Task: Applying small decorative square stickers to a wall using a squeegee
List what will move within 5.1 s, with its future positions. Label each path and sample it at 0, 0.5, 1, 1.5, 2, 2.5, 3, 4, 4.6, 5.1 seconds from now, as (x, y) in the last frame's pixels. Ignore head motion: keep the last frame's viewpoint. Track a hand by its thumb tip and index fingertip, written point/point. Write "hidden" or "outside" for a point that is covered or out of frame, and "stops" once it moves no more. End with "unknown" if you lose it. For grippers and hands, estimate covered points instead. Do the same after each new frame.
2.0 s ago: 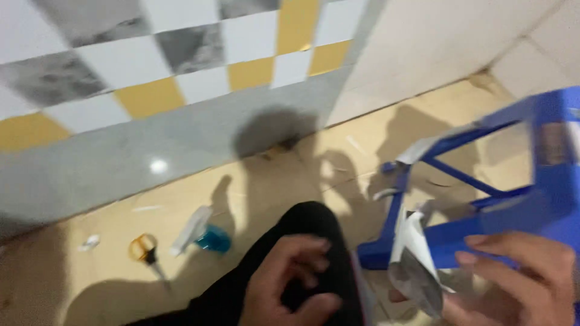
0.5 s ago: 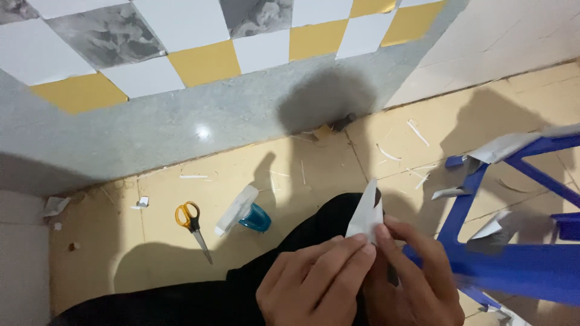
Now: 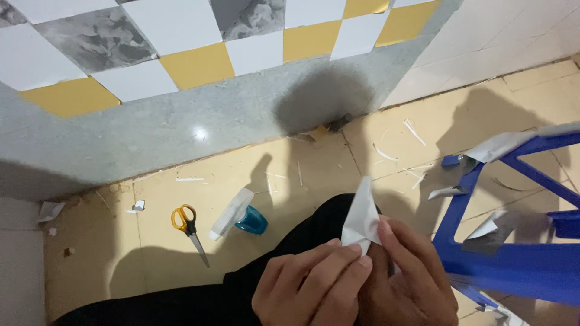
gray marble-patterned square sticker with white back: (362, 217) (351, 225) (342, 233) (343, 232) (341, 230) (328, 229) (324, 228) (331, 222) stops
left hand: (367, 264)/(367, 264) (364, 269)/(329, 208) (352, 268)/(327, 217) (352, 266)/(330, 221) (348, 265)/(326, 223) (335, 263)/(307, 215) (333, 258)/(307, 212) (340, 253)/(315, 209) (340, 255)/(320, 210) (325, 249)/(313, 203)
right hand: (370, 242)/(379, 231) (356, 256)/(368, 237) (356, 254)/(360, 241) (356, 252)/(363, 239) (354, 250)/(362, 236) (345, 270)/(354, 229) (340, 260)/(347, 238) (344, 239)/(354, 236) (349, 239)/(355, 238) (349, 263)/(363, 234)

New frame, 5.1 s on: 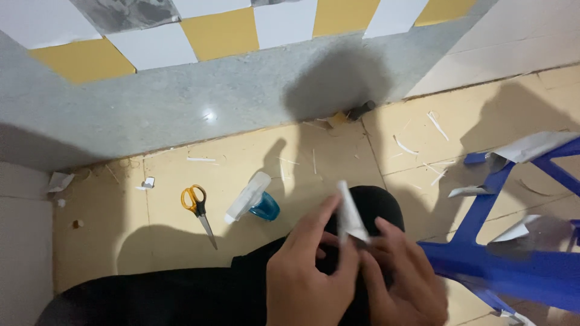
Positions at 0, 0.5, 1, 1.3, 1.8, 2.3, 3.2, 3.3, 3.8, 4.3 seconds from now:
gray marble-patterned square sticker with white back: (350, 216) (366, 224) (349, 244) (355, 242) (376, 273) (355, 253) (349, 269) (347, 264) (356, 268) (365, 272)
left hand: (341, 245)/(332, 196) (354, 245)/(352, 197) (351, 276)/(341, 207) (357, 274)/(331, 205) (388, 297)/(331, 210) (363, 303)/(334, 245) (322, 278)/(324, 261) (318, 270)/(318, 258) (326, 279)/(326, 267) (333, 283)/(333, 266)
right hand: (362, 259)/(380, 231) (357, 261)/(376, 226) (370, 279)/(363, 232) (359, 288)/(367, 237) (370, 275)/(358, 250) (376, 284)/(360, 260) (392, 275)/(366, 248) (391, 281)/(374, 244) (363, 294)/(374, 281) (360, 296)/(351, 280)

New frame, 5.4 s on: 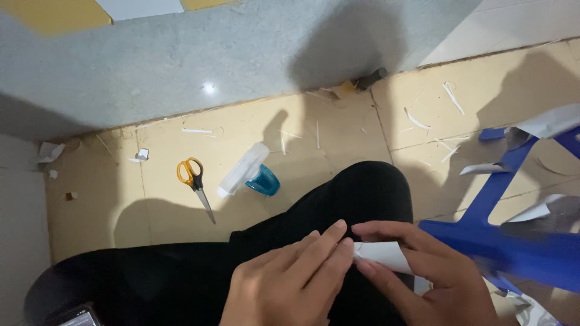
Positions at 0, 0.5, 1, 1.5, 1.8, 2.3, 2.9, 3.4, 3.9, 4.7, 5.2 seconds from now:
gray marble-patterned square sticker with white back: (373, 255) (375, 258) (371, 260) (361, 265) (352, 262) (363, 243) (362, 226) (454, 142) (411, 123) hidden hidden
left hand: (339, 266)/(342, 248) (339, 268)/(338, 247) (339, 269)/(334, 261) (320, 254)/(322, 255) (300, 236)/(303, 226) (308, 231)/(306, 222) (343, 242)/(316, 207) (375, 143)/(356, 47) (460, 64)/outside unknown
right hand: (365, 279)/(353, 251) (368, 281)/(357, 267) (365, 283)/(354, 267) (366, 293)/(354, 269) (362, 302)/(356, 261) (385, 307)/(371, 273) (375, 266)/(378, 241) unknown

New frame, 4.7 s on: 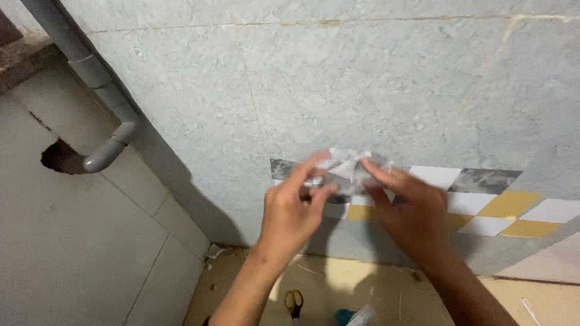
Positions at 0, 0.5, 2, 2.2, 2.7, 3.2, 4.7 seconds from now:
gray marble-patterned square sticker with white back: (349, 172) (350, 141) (343, 156) stops
left hand: (329, 188)/(323, 152) (323, 157)/(321, 150) (317, 165)/(314, 161) (315, 165)/(315, 160) (313, 166)/(313, 159) (314, 166)/(313, 161) (331, 166)/(320, 161)
right hand: (367, 188)/(365, 161) (362, 149)/(358, 124) (354, 158)/(351, 144) (355, 158)/(351, 147) (354, 160)/(350, 146) (353, 159)/(348, 145) (351, 157)/(358, 139)

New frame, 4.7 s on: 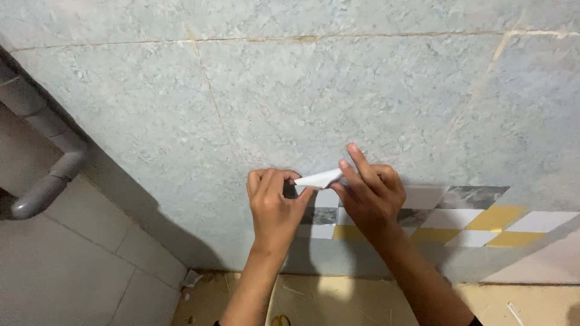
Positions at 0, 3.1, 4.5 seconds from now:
gray marble-patterned square sticker with white back: (320, 179) (331, 177) (339, 179)
white squeegee with pink edge: hidden outside (353, 195)
left hand: (312, 186)/(300, 183) (311, 171)/(311, 172) (311, 176)/(317, 173)
right hand: (331, 179)/(338, 160) outside (332, 197)/(324, 205)

